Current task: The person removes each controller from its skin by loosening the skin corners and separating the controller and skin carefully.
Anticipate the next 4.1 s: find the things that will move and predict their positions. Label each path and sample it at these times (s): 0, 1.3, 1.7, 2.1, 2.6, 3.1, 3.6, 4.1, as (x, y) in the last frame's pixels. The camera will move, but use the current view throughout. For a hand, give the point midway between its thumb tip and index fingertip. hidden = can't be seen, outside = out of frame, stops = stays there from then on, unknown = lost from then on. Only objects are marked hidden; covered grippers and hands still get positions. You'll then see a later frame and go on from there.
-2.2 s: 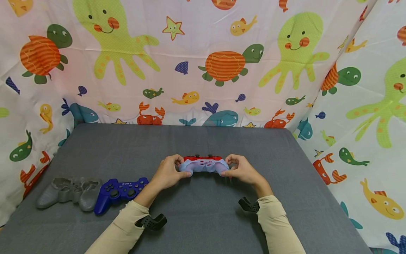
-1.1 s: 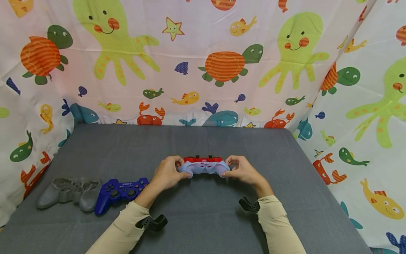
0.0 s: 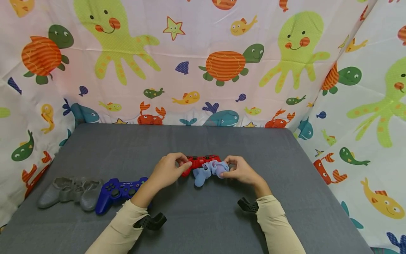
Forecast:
red game controller: (200, 161) (199, 162) (200, 161) (200, 161) (200, 162) (194, 157) (190, 162) (187, 164)
light blue silicone controller skin: (209, 170) (209, 170) (209, 170) (210, 170) (216, 173) (222, 178) (222, 177) (220, 173)
left hand: (193, 164) (189, 158) (189, 161) (189, 161) (189, 160) (182, 155) (179, 163) (177, 164)
right hand: (223, 171) (223, 171) (223, 170) (224, 171) (229, 169) (232, 172) (233, 171) (231, 168)

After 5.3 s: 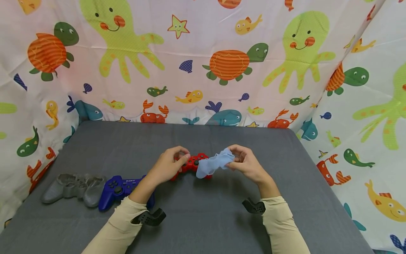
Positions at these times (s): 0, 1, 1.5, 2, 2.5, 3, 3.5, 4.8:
light blue silicone controller skin: (215, 162) (205, 154) (202, 150) (201, 152) (200, 154) (201, 151) (203, 150) (214, 162)
left hand: (192, 155) (193, 153) (187, 151) (189, 148) (190, 147) (190, 146) (190, 148) (199, 162)
right hand: (226, 159) (224, 150) (226, 153) (221, 152) (221, 152) (221, 149) (221, 149) (231, 160)

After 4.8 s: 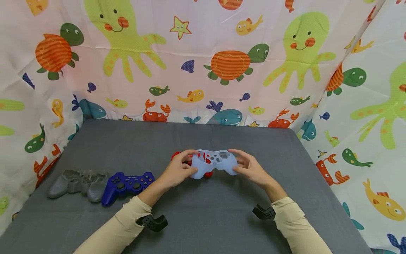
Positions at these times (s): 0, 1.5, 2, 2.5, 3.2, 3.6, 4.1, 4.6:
light blue silicone controller skin: (214, 161) (239, 170) (247, 173) (254, 174) (262, 178) (267, 178) (274, 181) (279, 183)
left hand: (200, 160) (223, 169) (231, 172) (239, 175) (247, 179) (253, 180) (259, 182) (263, 184)
right hand: (231, 158) (255, 168) (264, 171) (270, 172) (278, 174) (283, 175) (290, 177) (294, 178)

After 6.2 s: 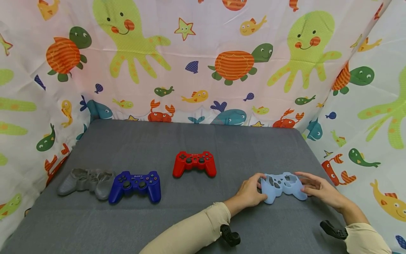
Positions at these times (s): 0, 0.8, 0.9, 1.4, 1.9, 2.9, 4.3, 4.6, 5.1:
left hand: (267, 186) (263, 180) (261, 179) (256, 178) (253, 178) (237, 174) (201, 160) (191, 157) (185, 154)
right hand: (299, 179) (300, 173) (299, 173) (295, 171) (288, 170) (266, 169) (229, 162) (222, 160) (213, 159)

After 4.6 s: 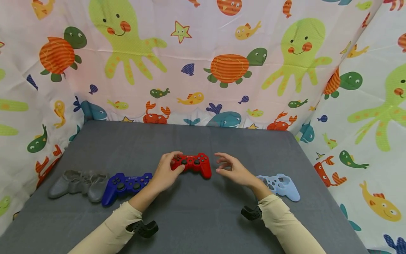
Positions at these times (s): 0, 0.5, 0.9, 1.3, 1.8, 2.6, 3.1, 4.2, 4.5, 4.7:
red game controller: (191, 162) (190, 162) (191, 163) (193, 163) (198, 164) (209, 170) (219, 174) (234, 184) (236, 186) (235, 186)
left hand: (186, 158) (180, 156) (179, 160) (181, 160) (187, 162) (198, 168) (207, 173) (222, 182) (223, 184) (223, 185)
right hand: (217, 161) (208, 160) (205, 162) (208, 162) (214, 164) (224, 169) (233, 173) (247, 183) stops

